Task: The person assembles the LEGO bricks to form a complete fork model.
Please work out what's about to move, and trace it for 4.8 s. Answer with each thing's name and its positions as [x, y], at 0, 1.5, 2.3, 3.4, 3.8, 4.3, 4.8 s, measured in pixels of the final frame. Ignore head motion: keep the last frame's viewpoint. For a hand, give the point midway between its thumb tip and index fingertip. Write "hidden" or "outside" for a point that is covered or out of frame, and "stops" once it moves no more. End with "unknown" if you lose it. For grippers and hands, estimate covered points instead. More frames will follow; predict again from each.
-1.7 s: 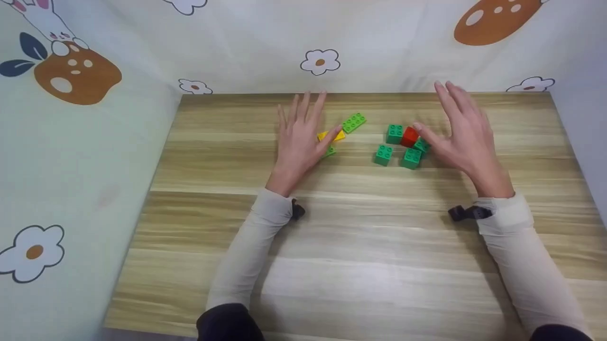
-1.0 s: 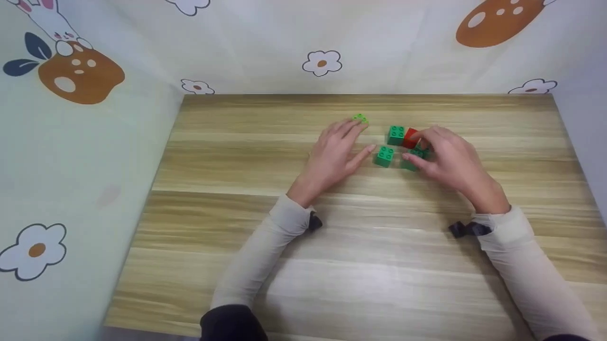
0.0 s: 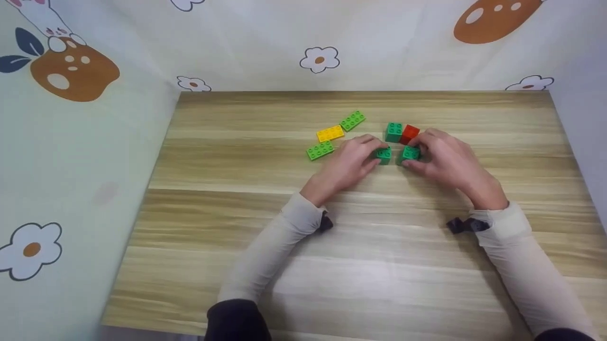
green square brick: [410, 155] [394, 151] [388, 155] stops
right hand: [405, 160] [387, 155] [380, 159] stops

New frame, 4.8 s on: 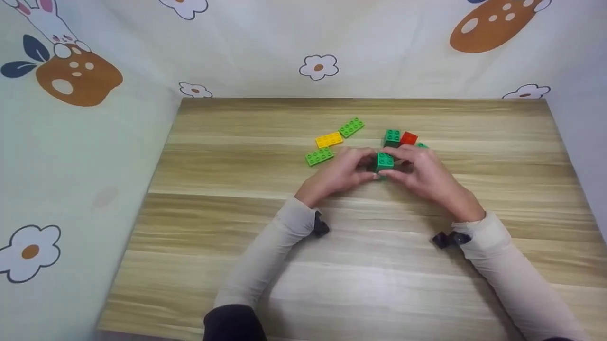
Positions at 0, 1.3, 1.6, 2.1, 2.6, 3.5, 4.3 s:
green square brick: [379, 170] [375, 134] stops
green square brick: [384, 162] [378, 122] stops
lime green flat plate: [320, 156] [320, 155] [320, 155] [321, 155] [320, 155] [324, 160] [351, 169]
lime green flat plate: [352, 127] [352, 127] [352, 127] [352, 127] [344, 133] [352, 155] [375, 171]
left hand: [377, 172] [316, 157] [315, 158] [315, 159] [315, 159] [319, 164] [345, 175]
right hand: [375, 166] [372, 125] [370, 123] [346, 125] [339, 138] [341, 160] [359, 174]

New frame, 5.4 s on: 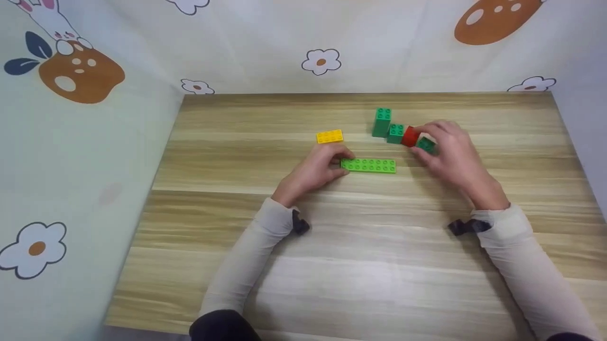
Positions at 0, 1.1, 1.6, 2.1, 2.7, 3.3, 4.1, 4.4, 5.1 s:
green square brick: [426, 146] [408, 151] [397, 159] [393, 160] stops
right hand: [411, 145] [401, 157] [391, 163] [386, 165] [382, 165] [381, 166] [387, 154] [409, 137] [408, 143]

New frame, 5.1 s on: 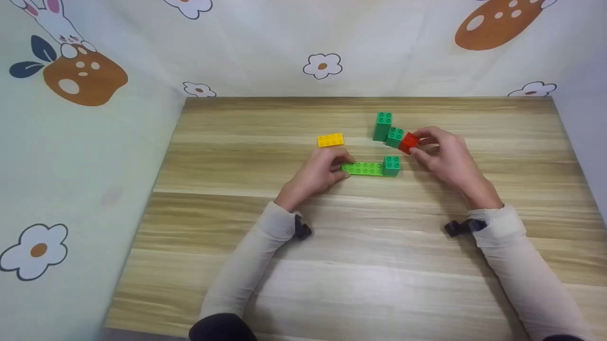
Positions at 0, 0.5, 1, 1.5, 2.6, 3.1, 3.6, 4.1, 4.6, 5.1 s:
red square brick: [409, 142] [412, 140] [403, 137] [388, 145] [371, 164] stops
right hand: [409, 147] [410, 143] [403, 141] [388, 149] [370, 168] [368, 168] [367, 169] [367, 169] [375, 155] [398, 138]

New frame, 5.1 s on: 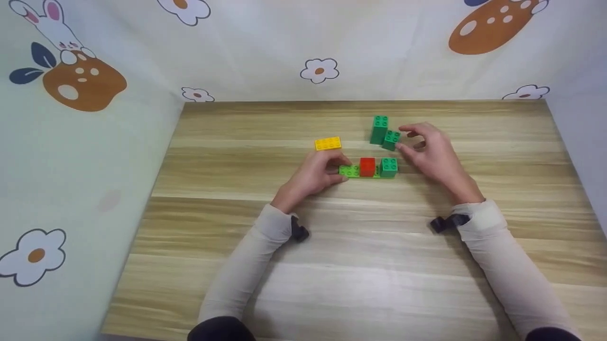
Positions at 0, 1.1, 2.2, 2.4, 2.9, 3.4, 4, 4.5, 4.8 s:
green square brick: [391, 140] [397, 135] [376, 137] [369, 136] [355, 150] [348, 164] stops
right hand: [395, 141] [397, 134] [377, 137] [369, 139] [354, 154] [348, 167] stops

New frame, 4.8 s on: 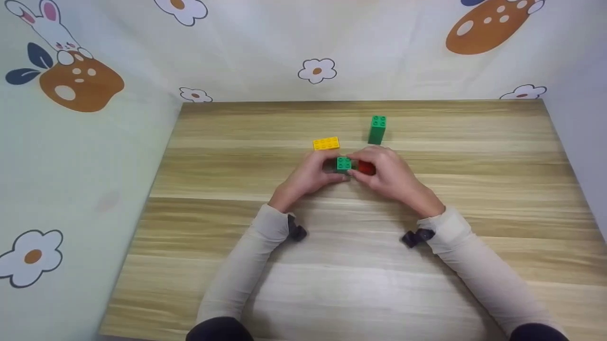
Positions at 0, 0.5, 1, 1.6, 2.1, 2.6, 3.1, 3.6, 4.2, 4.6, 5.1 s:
green square brick: hidden hidden hidden [387, 167] [386, 167] [387, 167] [387, 167] [390, 162] [396, 154] stops
green square brick: [344, 165] [344, 165] [344, 165] [344, 166] [344, 166] [344, 166] [344, 166] [347, 163] [352, 151] [352, 151] [347, 155]
red square brick: [365, 168] [365, 168] [365, 168] [365, 168] [365, 168] [365, 168] [365, 168] [368, 163] [373, 153] stops
lime green flat plate: hidden hidden [353, 174] [354, 172] [354, 172] [354, 172] [354, 172] [357, 169] [360, 160] stops
lime green flat plate: hidden hidden hidden [376, 173] [376, 173] [376, 173] [377, 173] [380, 169] [384, 162] stops
yellow flat plate: [325, 143] [325, 143] [325, 143] [325, 143] [325, 143] [325, 143] [329, 144] [338, 150] [354, 166] [362, 169] [362, 171]
left hand: [344, 174] [344, 175] [343, 176] [342, 176] [331, 164] [317, 145] [321, 149] [330, 154] [344, 167] [353, 169] [340, 163]
right hand: [343, 168] [344, 168] [348, 164] [377, 175] [377, 176] [377, 176] [377, 175] [380, 172] [386, 164] stops

